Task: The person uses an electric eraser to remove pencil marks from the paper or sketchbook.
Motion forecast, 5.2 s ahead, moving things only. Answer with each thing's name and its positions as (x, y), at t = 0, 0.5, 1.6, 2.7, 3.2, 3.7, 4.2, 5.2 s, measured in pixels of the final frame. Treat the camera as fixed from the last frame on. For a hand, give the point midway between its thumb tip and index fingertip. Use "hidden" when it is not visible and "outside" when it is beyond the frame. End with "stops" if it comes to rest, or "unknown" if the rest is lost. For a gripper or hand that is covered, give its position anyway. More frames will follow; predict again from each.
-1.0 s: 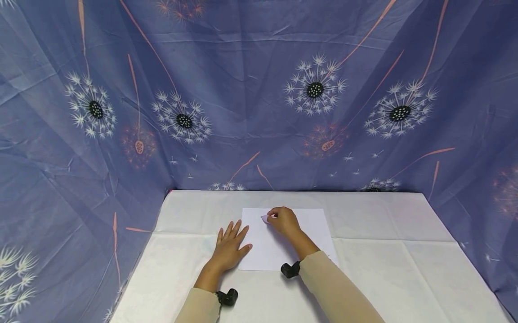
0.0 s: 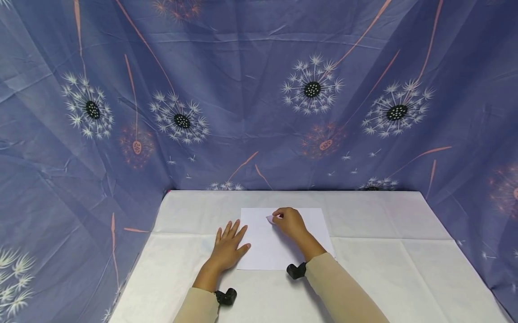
lilac electric eraser: (275, 217) (276, 217) (269, 225) (270, 224) (274, 222) (287, 217) (298, 220) (327, 225)
right hand: (277, 218) (277, 218) (272, 226) (272, 226) (277, 222) (289, 218) (300, 221) (329, 224)

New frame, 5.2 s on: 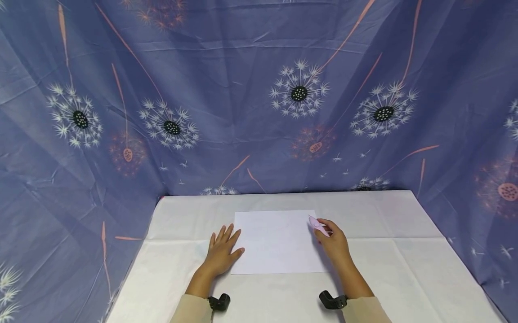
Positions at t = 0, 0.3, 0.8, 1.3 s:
lilac electric eraser: (319, 226) (327, 229) (335, 234) hidden
right hand: (321, 225) (329, 228) (339, 233) unknown

